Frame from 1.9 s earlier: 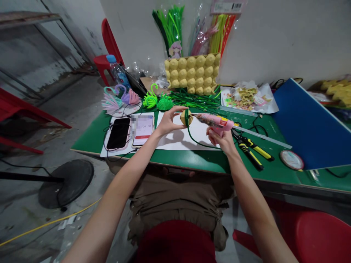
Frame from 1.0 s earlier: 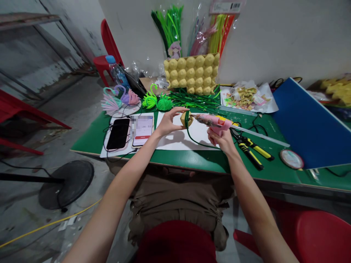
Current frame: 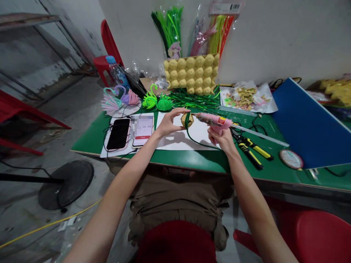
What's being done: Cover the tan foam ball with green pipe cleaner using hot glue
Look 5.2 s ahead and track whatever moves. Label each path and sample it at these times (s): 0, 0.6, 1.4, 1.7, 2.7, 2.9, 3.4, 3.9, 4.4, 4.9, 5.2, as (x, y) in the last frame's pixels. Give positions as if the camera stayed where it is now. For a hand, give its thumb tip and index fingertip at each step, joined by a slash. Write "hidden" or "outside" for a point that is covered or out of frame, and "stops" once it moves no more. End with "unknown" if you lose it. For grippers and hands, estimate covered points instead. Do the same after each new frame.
tan foam ball: (187, 120) (186, 121) (186, 119) (184, 119) (188, 129) (189, 130) (189, 128) (190, 129) (191, 131) (190, 127) (187, 120)
dark green pipe cleaner: (187, 129) (187, 130) (188, 128) (188, 124) (192, 128) (191, 128) (192, 127) (192, 128) (191, 129) (191, 127) (188, 120)
pink hot glue gun: (217, 121) (248, 118) (253, 127) stops
left hand: (188, 130)/(189, 112) (188, 129)/(189, 114) (187, 128)/(186, 113) (187, 127)/(184, 114) (188, 138)/(191, 126) (188, 139)/(191, 126) (189, 137)/(193, 121) (189, 140)/(195, 122) (188, 142)/(195, 122) (189, 139)/(195, 120) (191, 130)/(191, 111)
right hand: (205, 129)/(211, 136) (239, 126)/(241, 125) (217, 130)/(218, 126) (192, 129)/(192, 130) (196, 119)/(199, 123) (194, 120)/(198, 123) (195, 120)/(196, 123) (198, 117)/(198, 121) (195, 120)/(199, 118) (194, 118)/(199, 117) (196, 122)/(195, 124)

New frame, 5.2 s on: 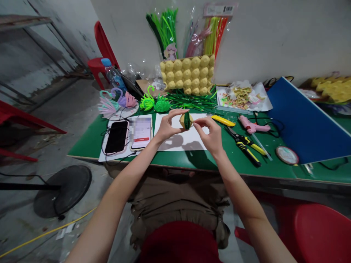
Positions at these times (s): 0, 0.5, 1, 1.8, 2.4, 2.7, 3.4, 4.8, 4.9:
left hand: (190, 131)/(189, 112) (188, 126)/(186, 112) (189, 126)/(187, 113) (190, 128)/(188, 114) (189, 129)/(184, 110) (189, 130)/(183, 111) (190, 129)/(183, 112) (189, 137)/(188, 115) (188, 138)/(188, 115)
right hand: (194, 123)/(193, 125) (190, 123)/(190, 123) (185, 124)/(191, 123) (188, 127)/(191, 125) (192, 125)/(193, 125) (190, 125)/(189, 127) (192, 125)/(187, 125) (191, 116)/(191, 115) (191, 117)/(191, 117)

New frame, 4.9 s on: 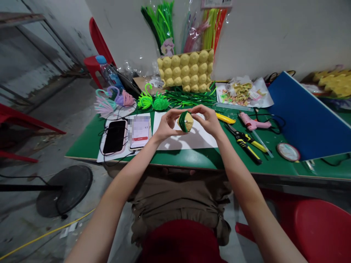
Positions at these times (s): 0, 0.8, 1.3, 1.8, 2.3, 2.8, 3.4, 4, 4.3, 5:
dark green pipe cleaner: (183, 121) (188, 122) (189, 124) (188, 122) (187, 121) (186, 120) (188, 119) (190, 121) stops
left hand: (187, 137)/(186, 113) (190, 133)/(188, 115) (189, 131)/(190, 116) stops
right hand: (189, 115)/(189, 115) (194, 113)/(193, 115) (192, 116)/(191, 120) (191, 119)/(190, 122) (191, 122)/(189, 124) (191, 123)/(188, 126) (185, 124)/(189, 112) (185, 129)/(188, 110) (185, 129)/(189, 108) (186, 131)/(191, 108)

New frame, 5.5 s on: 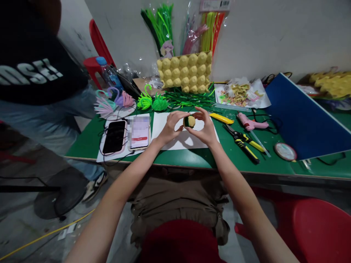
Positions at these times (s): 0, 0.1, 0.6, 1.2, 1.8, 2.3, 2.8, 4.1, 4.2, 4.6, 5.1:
tan foam ball: (190, 121) (190, 121) (191, 119) (190, 121) (189, 122) (186, 125) (186, 125) (184, 119) stops
dark green pipe cleaner: (186, 121) (186, 121) (186, 120) (187, 115) (186, 119) (191, 117) (192, 118) (190, 123) (188, 125) (185, 130) (188, 126)
left hand: (185, 125)/(189, 115) (184, 124)/(189, 115) (185, 120)/(187, 115) (184, 119)/(181, 110) (187, 121)/(191, 122) (192, 131)/(189, 121) (192, 133)/(190, 120) (187, 127)/(181, 110) stops
right hand: (185, 128)/(193, 108) (185, 127)/(194, 108) (187, 126)/(193, 108) (186, 127)/(190, 113) (186, 130)/(190, 113) (189, 123)/(192, 111) (189, 122)/(194, 111) (190, 124)/(196, 112) (189, 127)/(194, 114) (187, 136)/(177, 131) (258, 124)/(251, 120)

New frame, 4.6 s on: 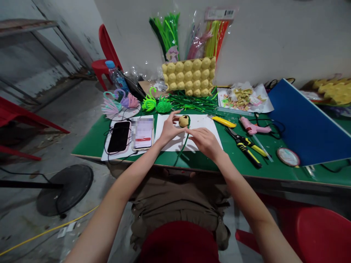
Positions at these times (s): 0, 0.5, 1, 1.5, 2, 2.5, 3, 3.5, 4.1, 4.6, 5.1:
pink hot glue gun: (251, 128) (252, 127) (252, 127) (255, 114) (225, 120) (253, 112) (252, 111) (235, 120) (216, 129) stops
right hand: (190, 138)/(181, 133) (260, 129)/(254, 124) (258, 132)/(255, 127) (245, 121)/(247, 128) (219, 126)/(216, 129) (244, 116)/(243, 126) (245, 114)/(239, 119) unknown

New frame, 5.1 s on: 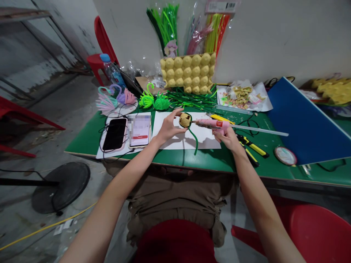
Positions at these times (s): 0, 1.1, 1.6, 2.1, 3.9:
pink hot glue gun: (216, 125) (217, 123) (217, 123) (216, 123) (248, 129)
left hand: (186, 129)/(184, 110) (187, 131)/(187, 112) (190, 133)/(190, 115) (190, 133)/(191, 115) (186, 128)/(184, 110)
right hand: (211, 131)/(216, 137) (212, 130)/(212, 131) (211, 130)/(219, 139) (211, 130)/(217, 137) (246, 125)/(245, 119)

